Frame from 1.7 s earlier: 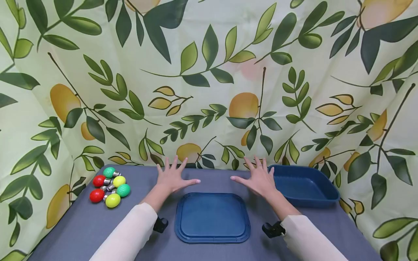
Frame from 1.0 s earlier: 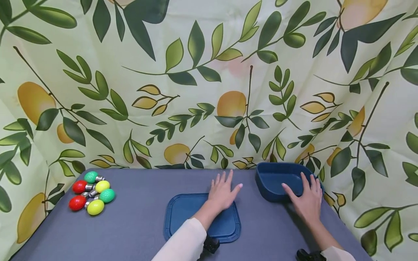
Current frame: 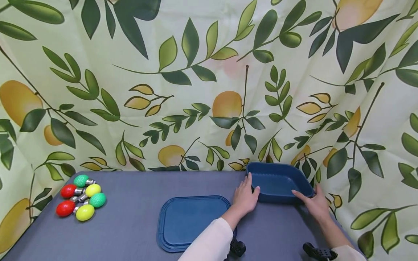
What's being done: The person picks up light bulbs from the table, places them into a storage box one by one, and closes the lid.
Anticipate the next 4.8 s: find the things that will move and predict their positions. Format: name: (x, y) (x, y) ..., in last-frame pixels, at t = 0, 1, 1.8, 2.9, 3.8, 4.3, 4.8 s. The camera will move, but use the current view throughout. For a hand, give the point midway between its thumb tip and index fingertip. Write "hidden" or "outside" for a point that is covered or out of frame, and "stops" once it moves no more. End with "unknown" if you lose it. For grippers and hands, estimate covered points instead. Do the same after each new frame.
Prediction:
dark blue storage box: (279, 183) (237, 176) (204, 175) (196, 175) stops
left hand: (258, 180) (213, 173) (177, 173) (169, 178) (162, 179) (139, 186) (102, 196)
right hand: (310, 187) (263, 179) (228, 175) (226, 177) stops

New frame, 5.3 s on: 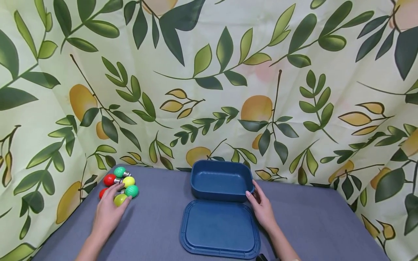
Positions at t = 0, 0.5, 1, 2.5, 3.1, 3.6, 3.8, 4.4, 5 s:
yellow light bulb: (120, 199) (118, 203) (122, 202) (137, 205) (147, 201) (174, 182) (182, 177) (204, 175) (207, 173)
left hand: (126, 194) (124, 200) (122, 198) (142, 204) (150, 198) (177, 180) (184, 176) (208, 175) (213, 173)

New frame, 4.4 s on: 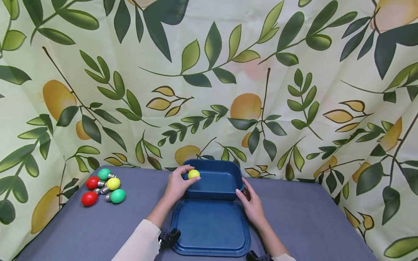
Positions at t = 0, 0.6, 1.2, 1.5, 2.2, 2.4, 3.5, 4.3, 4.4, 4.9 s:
left hand: (198, 174) (203, 172) (203, 177) (203, 179) (204, 178) (204, 178) (174, 192) (134, 191) (131, 192) (127, 196)

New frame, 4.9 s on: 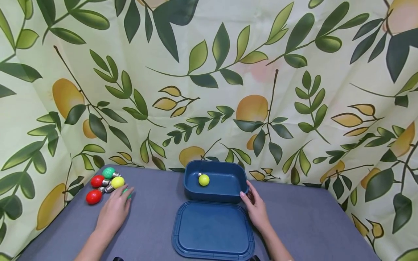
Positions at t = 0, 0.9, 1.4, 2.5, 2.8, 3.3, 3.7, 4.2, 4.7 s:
green light bulb: (127, 194) (127, 196) (130, 197) (134, 196) (141, 191) (178, 177) (193, 174) (195, 178) (195, 182)
left hand: (131, 196) (132, 195) (134, 197) (137, 195) (143, 190) (181, 178) (198, 174) (201, 179) (201, 183)

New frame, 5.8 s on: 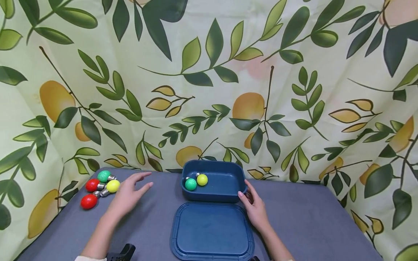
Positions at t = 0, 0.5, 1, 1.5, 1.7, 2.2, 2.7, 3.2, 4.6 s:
yellow light bulb: (113, 186) (113, 186) (118, 189) (130, 190) (132, 191) (134, 186) (154, 176) (184, 169) (195, 176)
left hand: (153, 179) (125, 180) (122, 189) (134, 189) (135, 189) (137, 185) (156, 175) (188, 167) (199, 176)

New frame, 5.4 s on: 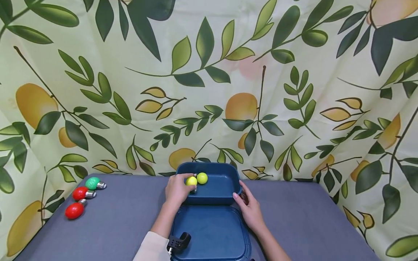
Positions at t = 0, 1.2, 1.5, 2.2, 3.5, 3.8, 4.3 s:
red light bulb: (75, 210) (75, 210) (75, 210) (75, 210) (75, 210) (75, 210) (88, 208)
left hand: (196, 182) (195, 182) (194, 182) (187, 174) (97, 197) (89, 203) (92, 204)

